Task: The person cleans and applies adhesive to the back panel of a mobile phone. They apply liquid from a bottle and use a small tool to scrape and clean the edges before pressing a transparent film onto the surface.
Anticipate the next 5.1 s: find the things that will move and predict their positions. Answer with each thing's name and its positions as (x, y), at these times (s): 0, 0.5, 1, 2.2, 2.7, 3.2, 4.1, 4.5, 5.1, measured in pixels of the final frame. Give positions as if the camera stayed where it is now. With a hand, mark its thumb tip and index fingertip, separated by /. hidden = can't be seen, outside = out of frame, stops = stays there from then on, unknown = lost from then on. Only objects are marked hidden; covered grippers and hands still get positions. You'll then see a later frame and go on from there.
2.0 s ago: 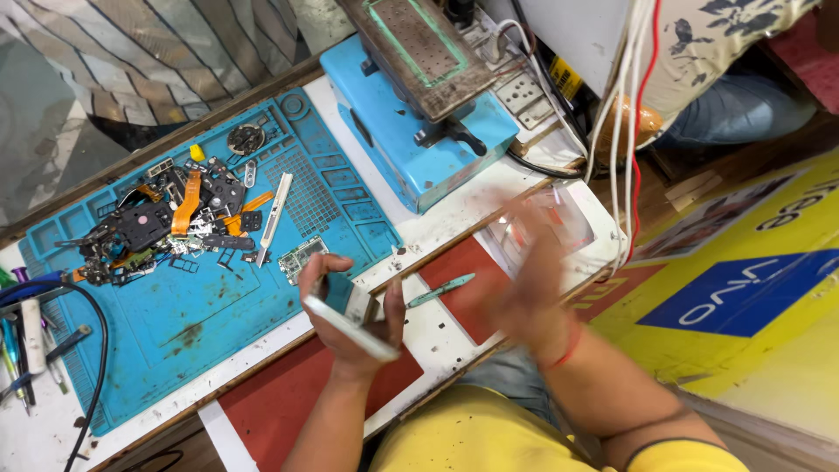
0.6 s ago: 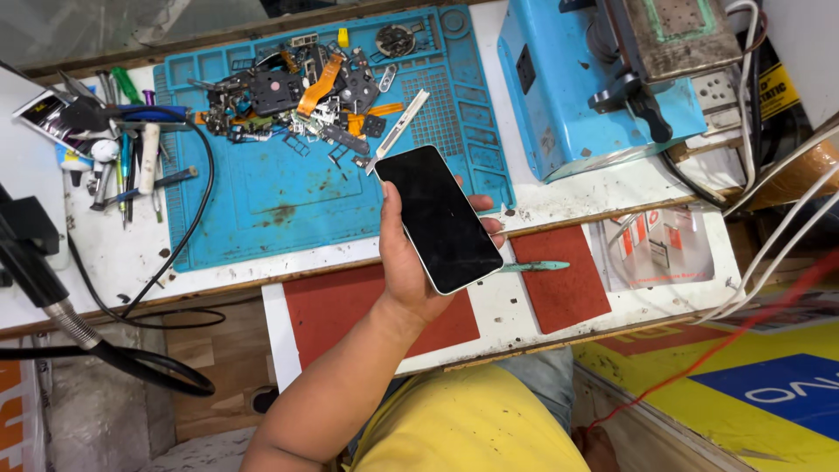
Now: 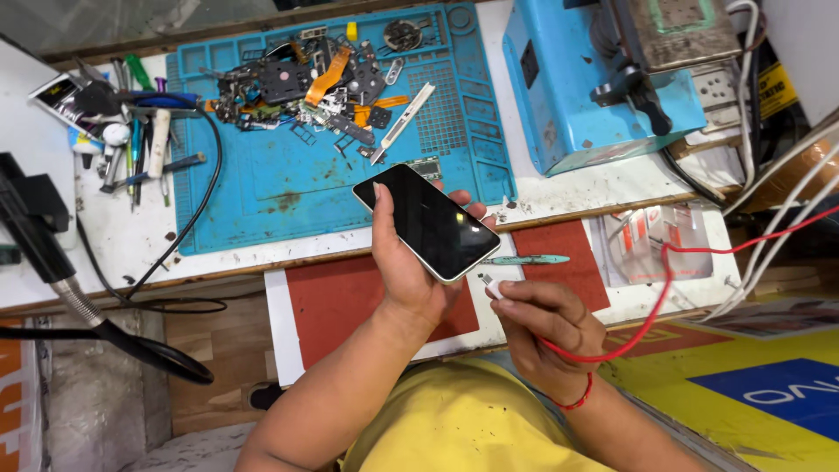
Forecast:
light green smartphone: (426, 222) (423, 214) (411, 187) (404, 170) (406, 171) (404, 171) (339, 169) (322, 149) (340, 173)
red charging cable: (666, 269) (696, 342) (649, 307) (567, 235) (536, 240) stops
left hand: (373, 186)/(438, 188) (380, 181)/(435, 178) (366, 177)/(437, 159) (350, 148)/(441, 149) (354, 149)/(442, 149) (348, 150)/(438, 147) (282, 155)/(366, 143) (239, 134)/(372, 134) (256, 150)/(396, 166)
right hand: (498, 301)/(502, 301) (494, 282)/(490, 281) (477, 277)/(487, 248) (466, 294)/(471, 290) (459, 283)/(471, 261) (395, 266)/(412, 192) (461, 364)/(479, 328) (463, 348)/(481, 320) (464, 346)/(479, 318)

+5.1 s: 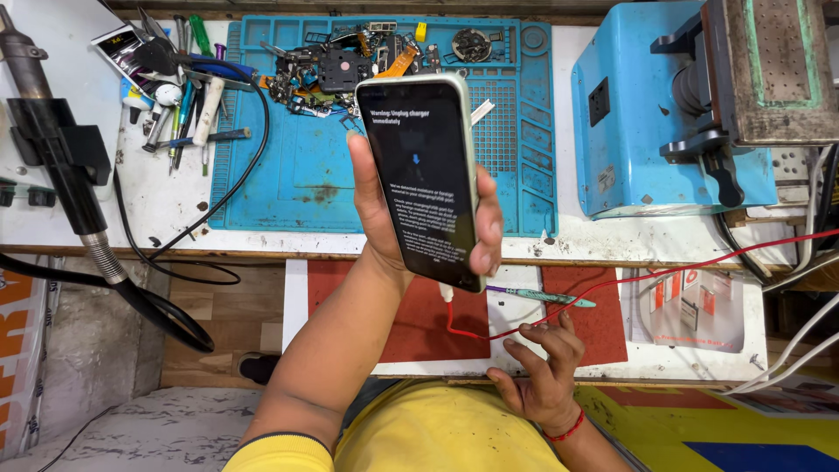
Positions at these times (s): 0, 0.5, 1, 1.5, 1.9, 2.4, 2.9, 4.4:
light green smartphone: (422, 181) (390, 200) (421, 202) (493, 244) (487, 259) (356, 196) (453, 278) (483, 335)
red charging cable: (603, 285) (603, 285) (603, 285) (641, 251) (668, 259) (670, 260) (682, 265) (682, 265)
left hand: (340, 143)/(485, 186) (311, 152)/(447, 223) (349, 164)/(495, 211) (444, 246)/(513, 214) (440, 252)/(502, 223) (321, 211)/(383, 167) (454, 300)/(451, 243) (440, 303)/(506, 323)
right hand: (487, 368)/(508, 343) (487, 366)/(506, 341) (486, 365)/(507, 340) (534, 330)/(529, 307) (532, 323)/(539, 309) (622, 318)/(631, 309) (483, 342)/(491, 307) (762, 260)/(768, 251)

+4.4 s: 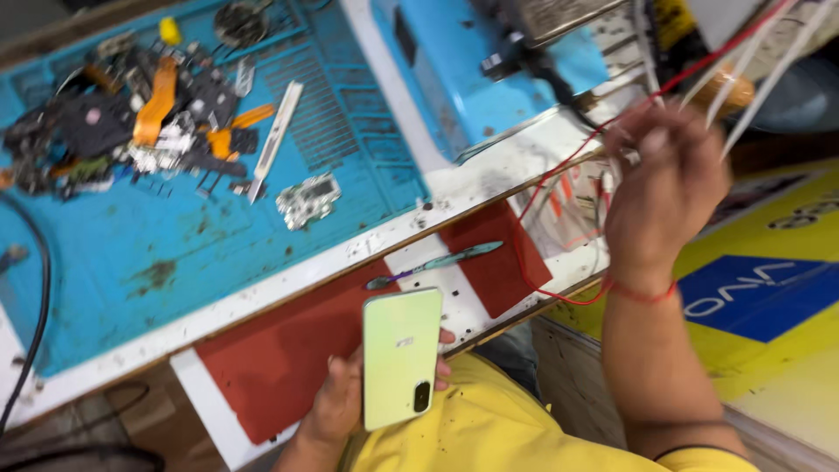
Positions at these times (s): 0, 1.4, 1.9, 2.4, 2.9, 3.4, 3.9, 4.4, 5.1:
light green smartphone: (401, 357) (399, 295) (392, 301) (391, 307) (401, 302) (408, 306) (400, 309) (404, 324) (380, 388)
black and yellow anti-static brush: (671, 18) (628, 152) outside hidden hidden hidden hidden hidden hidden
transparent plastic film: hidden hidden hidden hidden hidden hidden (778, 10) (642, 222) (492, 265)
left hand: (333, 358)/(426, 321) (338, 291)/(421, 264) (329, 298)/(413, 265) (329, 309)/(415, 268) (341, 306)/(422, 269) (348, 308)/(429, 271) (338, 310)/(422, 270) (352, 305)/(432, 283) (317, 387)/(396, 332)
right hand: (640, 136)/(641, 126) (663, 160)/(689, 156) (784, 7)/outside unknown

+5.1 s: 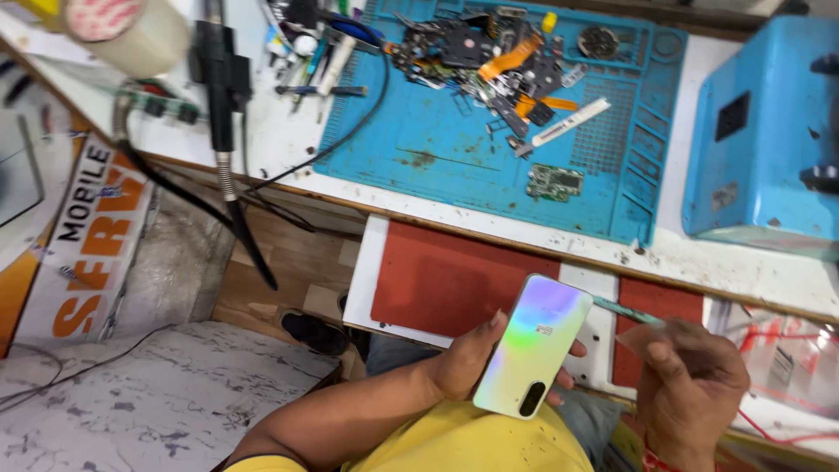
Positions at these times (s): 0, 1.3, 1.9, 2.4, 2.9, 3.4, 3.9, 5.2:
light green smartphone: (532, 346) (526, 258) (529, 248) (508, 255) (543, 260) (566, 286) (545, 288) (547, 279)
transparent plastic film: (648, 344) hidden hidden hidden (595, 207) stops
brown bottle: hidden hidden hidden (640, 109) (718, 298) (694, 341) (645, 294) (630, 254)
left hand: (497, 304)/(567, 320) (520, 228)/(558, 249) (521, 215)/(564, 233) (490, 223)/(542, 237) (510, 225)/(574, 242) (540, 245)/(599, 262) (523, 247)/(581, 277) (529, 236)/(587, 260)

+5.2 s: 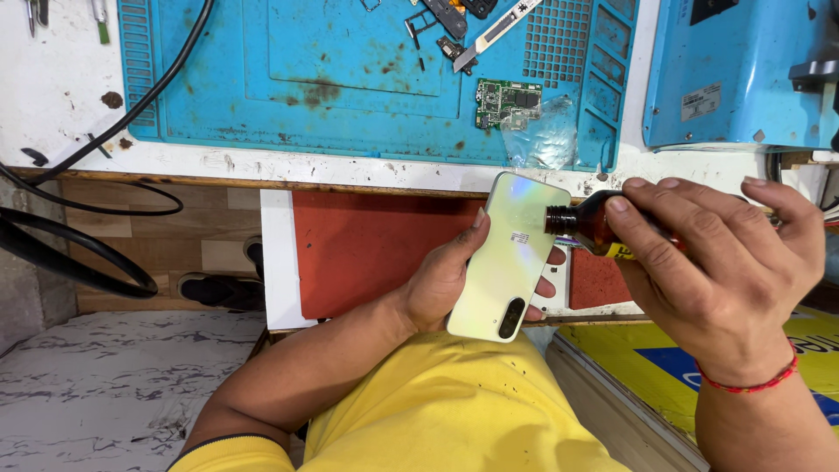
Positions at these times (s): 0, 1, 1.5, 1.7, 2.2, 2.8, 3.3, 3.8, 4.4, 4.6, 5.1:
light green smartphone: (509, 257) (481, 289) (456, 303) (456, 309) (468, 315) (510, 329) (523, 324) (542, 316) stops
transparent plastic film: (540, 135) (540, 135) (537, 140) (541, 145) (578, 232) (592, 254) (593, 239) (655, 262) (734, 348) (693, 305) (635, 276)
brown bottle: (616, 224) (644, 142) (653, 137) stops
left hand: (481, 208)/(549, 222) (445, 239)/(519, 250) (420, 252)/(495, 266) (419, 257)/(495, 271) (430, 262)/(505, 276) (484, 278)/(543, 297) (498, 262)/(557, 285) (515, 260)/(582, 288) (510, 268)/(572, 284) (519, 282)/(568, 282) (517, 271)/(566, 280)
right hand: (639, 222)/(614, 209) (594, 168)/(710, 129) (565, 197)/(560, 150) (569, 187)/(561, 160) (592, 250)/(628, 230) (585, 265)/(602, 254) (571, 251)/(583, 243) (615, 265)/(625, 263) (673, 301)/(717, 305) (644, 278)/(671, 278) (600, 263)/(632, 257)

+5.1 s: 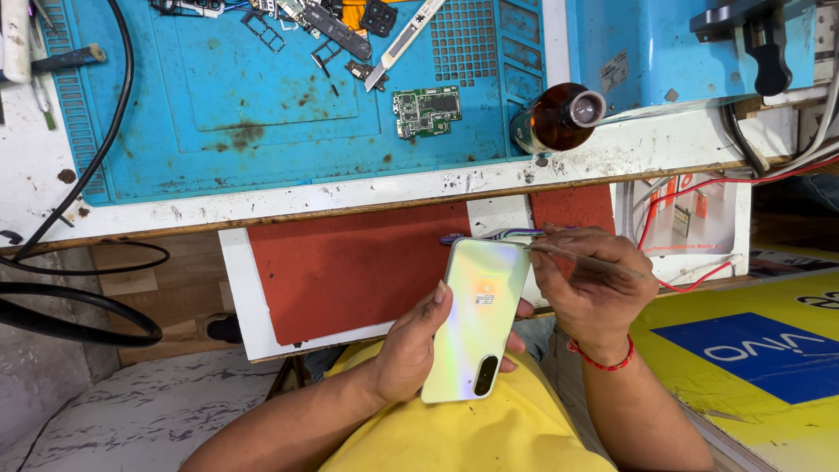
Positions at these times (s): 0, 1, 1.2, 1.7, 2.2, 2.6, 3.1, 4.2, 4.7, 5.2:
light green smartphone: (477, 319) (476, 322) (475, 322) (441, 309) (456, 322) (459, 325) (463, 327) (471, 336) (467, 329) (464, 337)
transparent plastic film: (590, 260) (573, 277) (568, 286) (549, 242) (546, 252) (541, 252) (538, 255) (539, 275) (528, 253) (543, 258)
left hand: (442, 280)/(507, 278) (450, 283)/(507, 283) (453, 284)/(507, 288) (397, 270)/(473, 268) (422, 281)/(488, 286) (427, 284)/(491, 290) (435, 288)/(495, 292) (457, 306)/(500, 308) (441, 292)/(497, 297) (441, 299)/(495, 296)
right hand: (539, 256)/(567, 245) (526, 251)/(553, 255) (521, 257)/(551, 259) (546, 252)/(556, 258) (533, 256)/(549, 248) (511, 254)/(526, 240) (510, 253)/(526, 242) (503, 263)/(519, 261) (508, 259)/(512, 241) (499, 259)/(521, 243)

